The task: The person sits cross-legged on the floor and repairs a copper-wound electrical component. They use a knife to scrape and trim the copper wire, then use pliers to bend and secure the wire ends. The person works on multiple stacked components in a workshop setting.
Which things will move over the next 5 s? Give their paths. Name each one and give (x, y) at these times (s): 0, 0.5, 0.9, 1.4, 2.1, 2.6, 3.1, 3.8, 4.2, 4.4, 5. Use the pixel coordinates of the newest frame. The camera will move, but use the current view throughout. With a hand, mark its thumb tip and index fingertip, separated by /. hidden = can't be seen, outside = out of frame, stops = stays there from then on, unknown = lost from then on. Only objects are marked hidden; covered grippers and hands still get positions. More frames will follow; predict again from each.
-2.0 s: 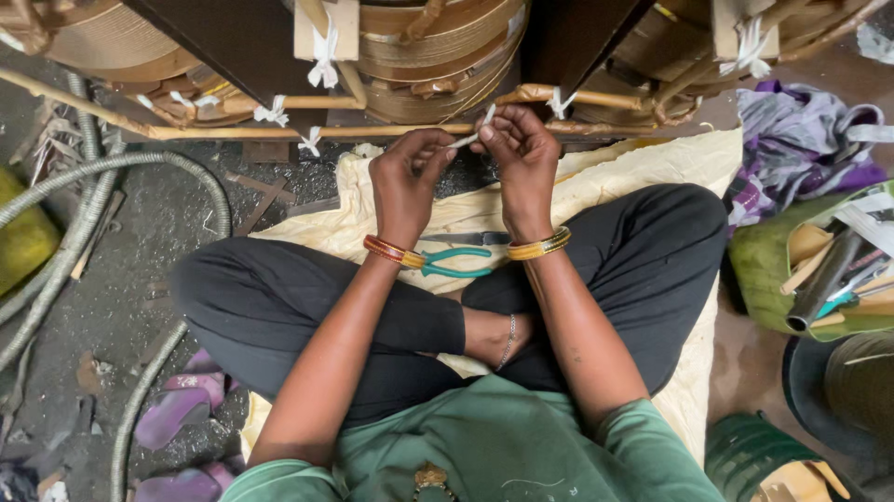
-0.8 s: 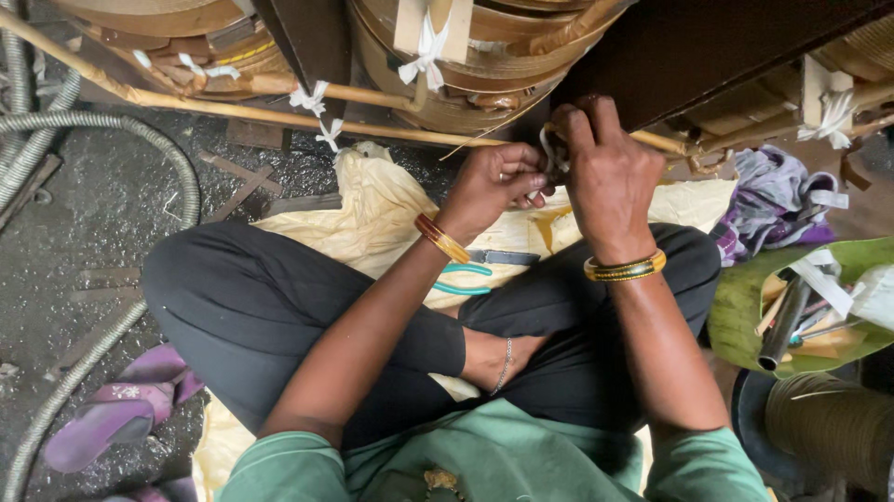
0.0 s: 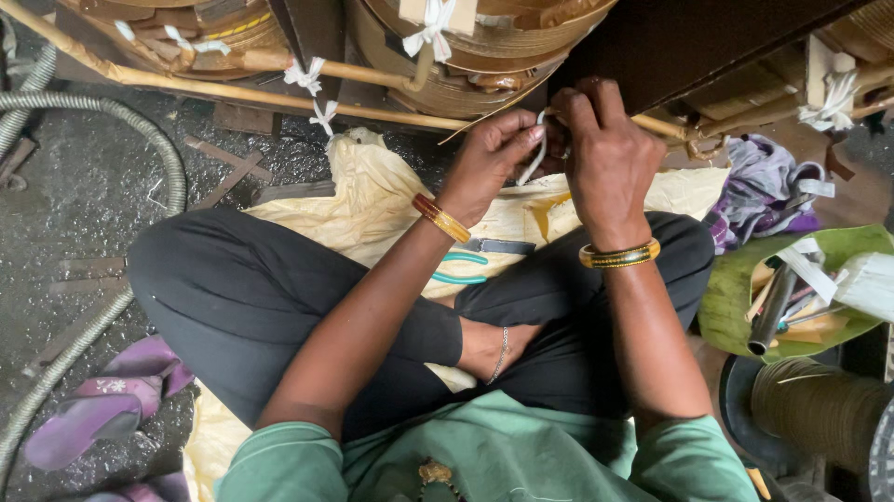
short white insulating sleeve: (538, 153) (543, 117) (536, 121) (513, 135) (496, 126) (495, 113) (500, 115) (501, 125) (512, 125) (510, 121) (505, 126)
left hand: (541, 129)/(551, 134) (537, 114)/(537, 115) (532, 118)/(536, 133) (500, 144)/(501, 134) (497, 134)/(496, 120) (496, 120)/(495, 106) (503, 123)/(499, 112) (518, 132)/(515, 123) (515, 123)/(511, 122) (521, 118)/(504, 122) (510, 130)/(508, 119)
right hand: (571, 115)/(566, 95) (563, 118)/(555, 99) (580, 124)/(560, 104) (574, 116)/(568, 103) (544, 125)/(533, 103) (532, 112)/(528, 97) (535, 112)/(527, 96) (543, 126)/(537, 106) (556, 129)/(540, 105) (542, 128)/(541, 106) (545, 123)/(536, 107)

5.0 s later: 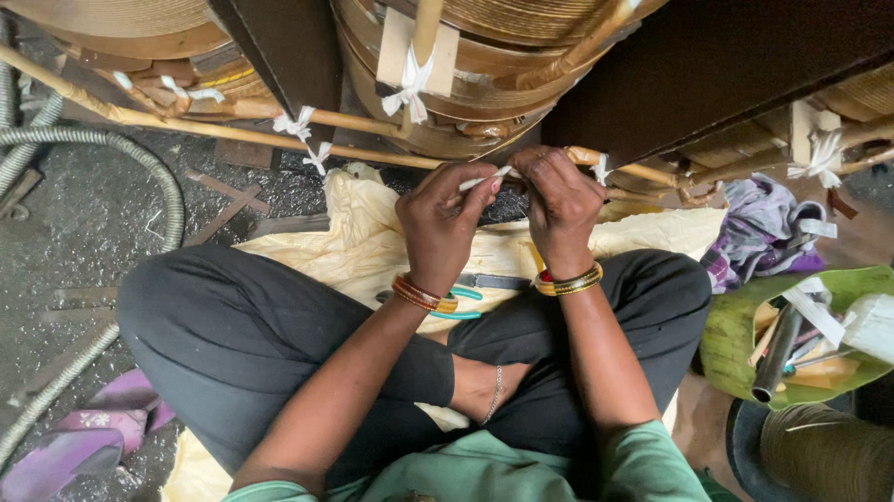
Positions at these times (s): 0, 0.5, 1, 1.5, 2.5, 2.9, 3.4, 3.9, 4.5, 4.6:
short white insulating sleeve: (487, 177) (491, 178) (497, 174) (498, 172) (499, 173) (491, 178) (503, 179) stops
left hand: (492, 181)/(491, 171) (492, 177)/(490, 170) (499, 174)/(497, 167) (506, 172)/(502, 160) (472, 175)/(467, 178) (471, 178)/(473, 180) (485, 184)/(487, 175) (475, 175)/(478, 179) (487, 186)/(485, 171) (495, 185)/(493, 170)
right hand: (529, 174)/(518, 160) (517, 182)/(513, 166) (542, 176)/(526, 161) (534, 179)/(525, 162) (545, 177)/(533, 163) (512, 188)/(515, 174) (526, 181)/(525, 172) (533, 182)/(524, 163) (528, 176)/(525, 166) (525, 182)/(522, 164)

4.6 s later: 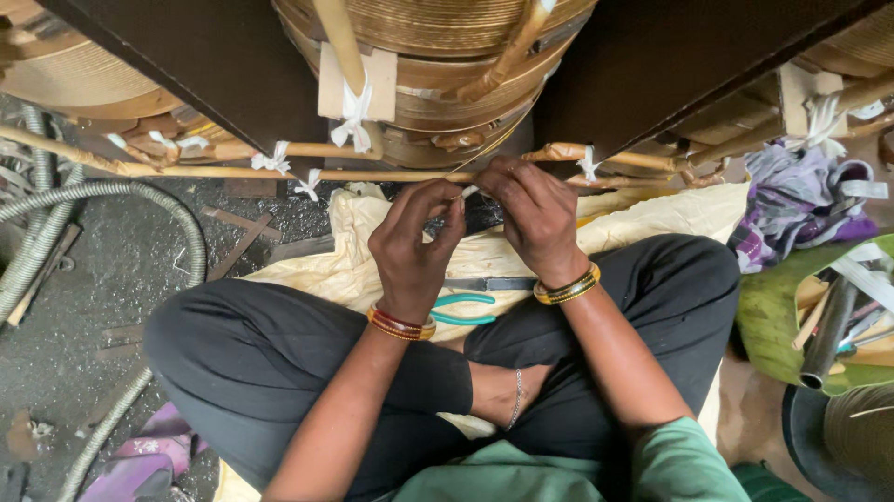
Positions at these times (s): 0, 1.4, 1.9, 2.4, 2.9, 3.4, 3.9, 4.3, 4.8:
short white insulating sleeve: (469, 191) (460, 197) (462, 205) (461, 200) (471, 198) (470, 202) (475, 202) (474, 210) (483, 205)
left hand: (458, 201)/(451, 187) (447, 205)/(439, 198) (448, 211)/(442, 214) (442, 207)/(442, 204) (452, 211)/(445, 200) (459, 217)/(450, 200) (459, 215)/(455, 207) (465, 220)/(458, 214) (465, 220)/(462, 213)
right hand: (493, 192)/(483, 177) (481, 189)/(481, 185) (473, 199)/(473, 189) (485, 188)/(479, 182) (498, 195)/(488, 184) (488, 196)/(489, 187) (498, 193)/(493, 178) (485, 214)/(486, 198) (507, 206)/(499, 186)

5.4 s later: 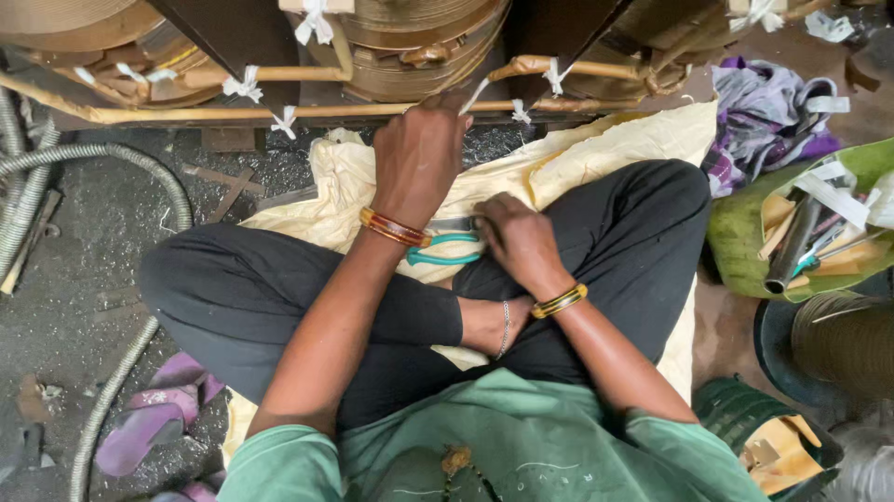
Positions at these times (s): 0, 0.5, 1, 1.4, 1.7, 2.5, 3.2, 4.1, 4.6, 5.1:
knife with a dark handle: (468, 223) (468, 223) (478, 221) (541, 169) (598, 124) (615, 95) (567, 134) (586, 143) (581, 133) (606, 98)
left hand: (467, 123)/(457, 110) (487, 98)/(494, 88) (519, 99)/(532, 48) (564, 75)/(578, 46) (567, 75)/(582, 41) (566, 72)/(580, 34) (566, 79)/(590, 2) (551, 118)/(560, 92) (581, 86)/(598, 30) (545, 75)/(556, 37)
right hand: (480, 223)/(478, 210) (451, 285)/(447, 256) (502, 225)/(497, 213) (587, 200)/(587, 181) (676, 156)/(680, 119) (696, 100)/(675, 72) (642, 157)/(642, 138) (659, 172)/(649, 163) (646, 159)/(651, 134) (689, 126)/(662, 81)

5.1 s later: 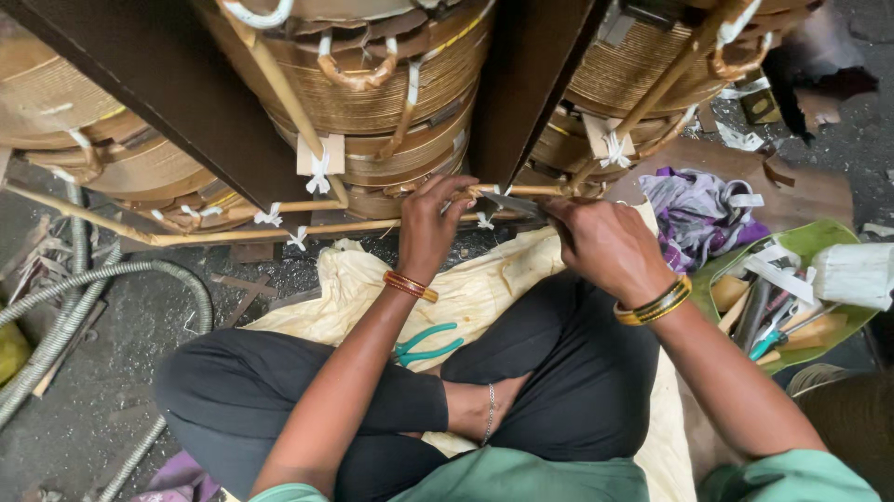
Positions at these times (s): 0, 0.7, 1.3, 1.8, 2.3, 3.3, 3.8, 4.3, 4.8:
knife with a dark handle: (538, 209) (494, 206) (553, 252) (565, 261) (565, 257) (509, 227) (494, 213) (493, 214) (517, 237)
left hand: (470, 201)/(473, 179) (459, 202)/(442, 150) (490, 187)/(474, 188) (504, 184)/(492, 176) (489, 186)/(481, 189) (456, 197)/(450, 195) (444, 203)/(437, 196) (450, 230)/(443, 227) (462, 196)/(464, 182)
right hand: (566, 230)/(545, 202) (501, 217)/(502, 208) (562, 265)/(558, 255) (569, 270)/(566, 266) (568, 266)/(566, 254) (522, 243)/(516, 212) (516, 251)/(507, 213) (510, 231)/(504, 211) (518, 249)/(529, 253)

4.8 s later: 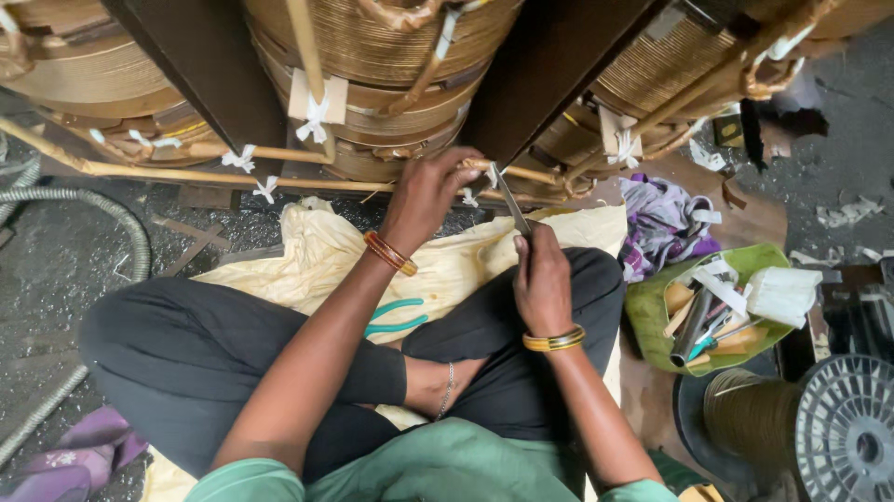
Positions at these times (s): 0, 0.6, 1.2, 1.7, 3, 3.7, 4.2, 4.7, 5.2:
knife with a dark handle: (521, 223) (492, 180) (481, 186) (485, 179) (491, 179) (529, 233) (552, 253) (561, 257) (559, 244)
left hand: (470, 171)/(474, 157) (450, 168)/(462, 150) (446, 164)/(459, 150) (454, 164)/(467, 150) (461, 164)/(470, 155) (531, 170)/(529, 153) (546, 190)/(547, 183) (539, 199)/(533, 187) (488, 189)/(481, 195)
right hand: (520, 236)/(530, 241) (482, 196)/(490, 206) (475, 191)/(469, 212) (476, 184)/(462, 193) (486, 182)/(468, 181) (523, 242)/(512, 250) (546, 262)/(530, 262) (555, 261)/(541, 261) (552, 247)/(537, 254)

